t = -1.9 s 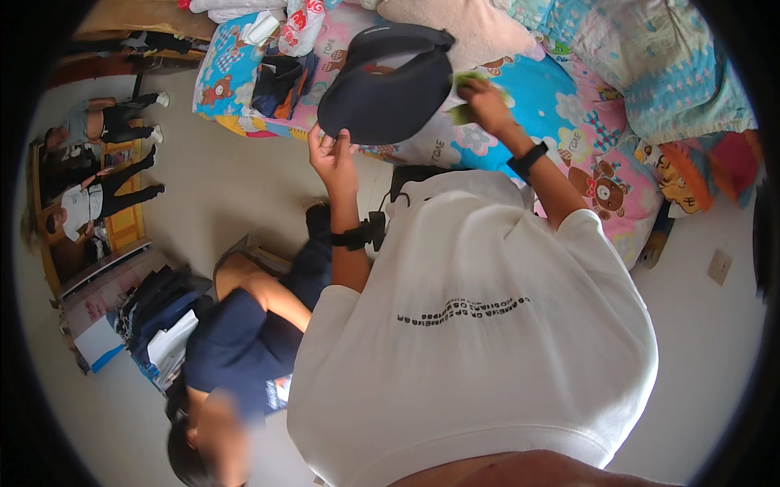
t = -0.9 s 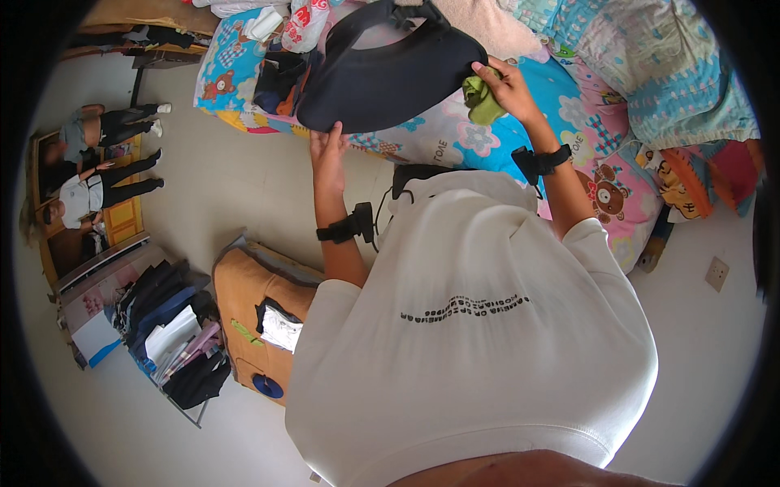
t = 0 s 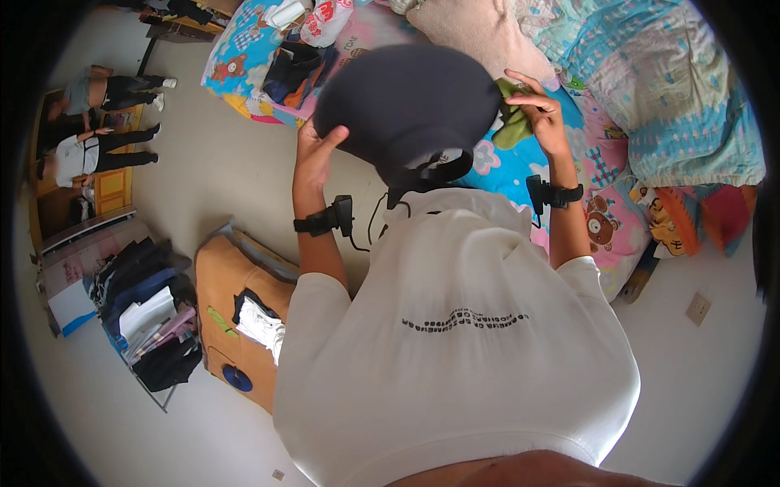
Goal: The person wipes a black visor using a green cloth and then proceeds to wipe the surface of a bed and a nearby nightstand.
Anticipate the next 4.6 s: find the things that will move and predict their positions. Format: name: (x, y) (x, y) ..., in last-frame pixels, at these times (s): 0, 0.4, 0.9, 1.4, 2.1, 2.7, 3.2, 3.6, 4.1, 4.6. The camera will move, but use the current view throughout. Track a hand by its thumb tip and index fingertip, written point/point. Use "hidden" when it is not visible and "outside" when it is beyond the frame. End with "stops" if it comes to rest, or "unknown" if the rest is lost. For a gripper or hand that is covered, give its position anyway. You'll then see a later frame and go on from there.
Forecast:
black sun visor: (408, 112) (390, 145) (398, 159) (383, 169) (315, 179) (268, 178) (253, 187) (242, 192) (241, 157) (232, 147)
green cloth: (513, 116) (410, 118) (417, 121) (400, 116) (345, 123) (241, 140) (214, 138) (253, 115) (275, 89) (213, 118)
left hand: (344, 123)/(339, 103) (381, 139)/(365, 139) (382, 165)/(372, 131) (367, 173)/(372, 152) (291, 203)/(301, 169) (260, 218)/(251, 213) (248, 247)/(237, 236) (226, 237)/(212, 231) (220, 205)/(211, 182) (231, 161)/(237, 162)
right hand: (518, 105)/(507, 99) (420, 140)/(413, 106) (428, 131)/(413, 108) (404, 133)/(394, 111) (349, 135)/(333, 115) (253, 150)/(225, 137) (244, 159)/(202, 149) (245, 121)/(233, 108) (255, 105)/(264, 89) (221, 136)/(203, 120)

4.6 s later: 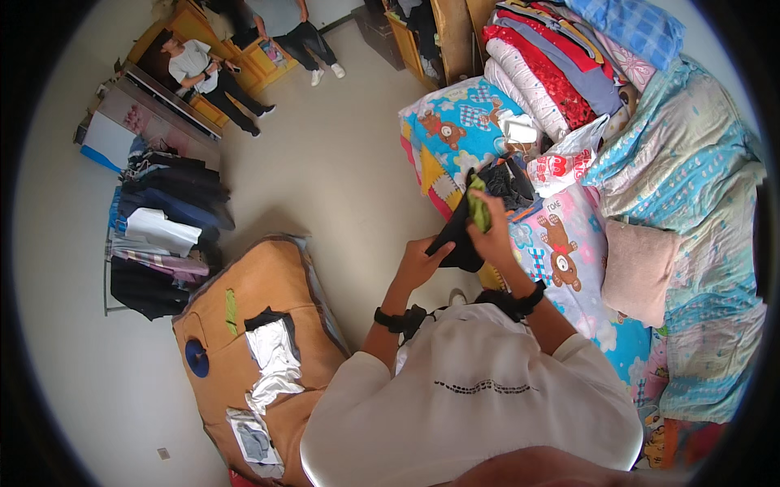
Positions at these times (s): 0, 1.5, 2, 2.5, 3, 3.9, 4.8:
black sun visor: (457, 236) (475, 234) (501, 269) (501, 266) (517, 265) (482, 256) (474, 240)
green cloth: (479, 205) (505, 212) (514, 220) (530, 257) (553, 238) (521, 229) (510, 238)
left hand: (452, 250)/(446, 250) (456, 245)/(460, 236) (472, 281)/(477, 262) (472, 279)/(493, 243) (491, 281)/(515, 261) (432, 271)/(445, 247) (439, 255)/(450, 244)
right hand: (469, 225)/(471, 197) (504, 196)/(501, 183) (516, 198)/(509, 193) (527, 237)/(528, 232) (547, 256)/(550, 229) (538, 249)/(525, 229) (520, 258)/(506, 232)

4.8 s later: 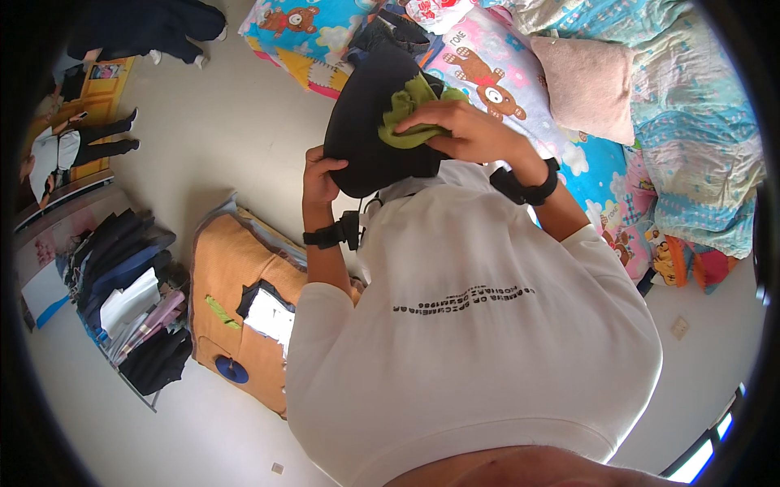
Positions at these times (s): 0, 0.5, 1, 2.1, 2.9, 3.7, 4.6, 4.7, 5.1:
black sun visor: (372, 128) (363, 115) (339, 107) (392, 121) (359, 106) (338, 66) (336, 78) (338, 77) (300, 117)
green cloth: (412, 113) (387, 60) (427, 104) (385, 60) (359, 83) (326, 62) (404, 99) (398, 87) (389, 89)
left hand: (341, 166)/(347, 148) (334, 158)/(334, 138) (320, 142)/(315, 120) (367, 112)/(369, 100) (323, 98)/(340, 86) (313, 95)/(331, 73) (276, 100)/(295, 80) (281, 102)/(296, 87) (261, 145)/(266, 140)
right hand: (436, 131)/(404, 109) (404, 89)/(388, 67) (433, 105)/(420, 95) (380, 63)/(372, 45) (362, 113)/(341, 88) (338, 98)/(312, 83) (363, 20)/(351, 14) (342, 33)/(338, 21) (323, 67)/(327, 66)

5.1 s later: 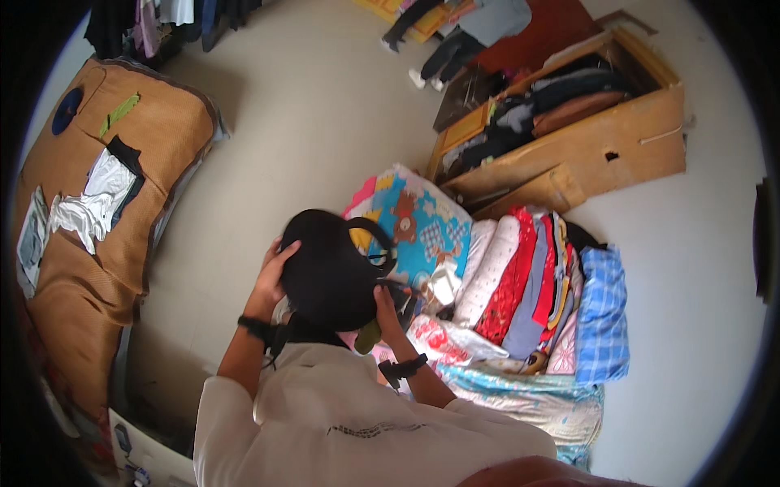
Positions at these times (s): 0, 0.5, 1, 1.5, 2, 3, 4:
black sun visor: (329, 268) (259, 269) (194, 235) (168, 268) (186, 276) (223, 323) (227, 341)
green cloth: (367, 336) (237, 271) (207, 225) (222, 263) (230, 279) (264, 264) (238, 314)
left hand: (305, 240)/(303, 232) (253, 289)/(252, 278) (213, 263)/(215, 247) (166, 289)/(167, 272) (184, 293)/(186, 276) (181, 333)/(198, 331) (220, 325)/(220, 319)
right hand: (377, 282)/(373, 276) (261, 283)/(253, 260) (233, 252)/(210, 235) (234, 253)/(211, 241) (230, 270)/(214, 263) (269, 260)/(264, 253) (238, 322)/(238, 304)

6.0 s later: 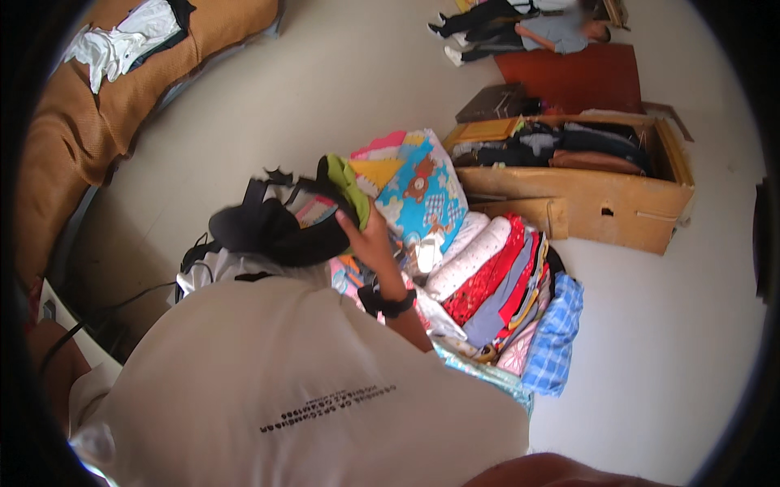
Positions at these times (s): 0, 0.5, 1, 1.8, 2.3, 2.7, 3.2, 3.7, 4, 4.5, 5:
black sun visor: (278, 231) (278, 220) (237, 177) (270, 166) (242, 191) (244, 198) (228, 196) (264, 165) (278, 146) (227, 177) (222, 212)
green cloth: (349, 189) (336, 181) (303, 127) (255, 160) (253, 178) (249, 179) (249, 185) (309, 153) (320, 167) (264, 183) (213, 164)
right hand: (343, 213)/(351, 191) (331, 210)/(340, 187) (317, 156)/(331, 141) (264, 187)/(268, 149) (269, 200)/(270, 179) (269, 202)/(268, 186) (255, 221)/(262, 184) (301, 174)/(312, 157) (311, 164)/(319, 155) (261, 206)/(273, 189) (236, 186)/(222, 169)

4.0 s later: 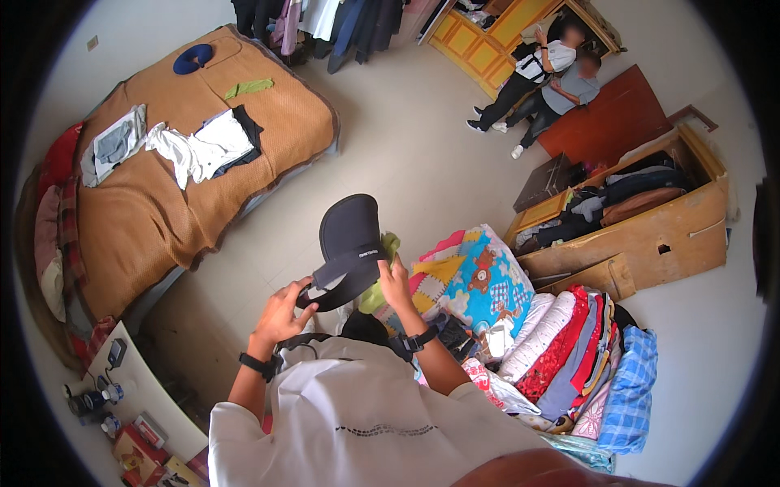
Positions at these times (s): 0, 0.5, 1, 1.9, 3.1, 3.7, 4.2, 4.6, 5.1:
black sun visor: (349, 246) (309, 269) (306, 292) (343, 207) (299, 243) (269, 264) (362, 379) (390, 417) (389, 437)
green cloth: (384, 262) (339, 275) (298, 256) (393, 233) (321, 258) (282, 295) (329, 374) (322, 467) (285, 474)
left hand: (317, 310)/(308, 276) (300, 285)/(287, 274) (318, 295)/(307, 283) (317, 269)/(309, 257) (294, 300)/(296, 254) (241, 290)/(255, 262) (321, 357)/(347, 337) (369, 389)/(387, 375) (367, 417)/(378, 400)
right hand: (376, 259)/(383, 253) (337, 294)/(347, 281) (317, 273)/(306, 260) (383, 243)/(387, 226) (329, 275)/(327, 257) (289, 322)/(290, 297) (322, 395)/(324, 383) (314, 468)/(326, 462) (276, 473)/(294, 477)

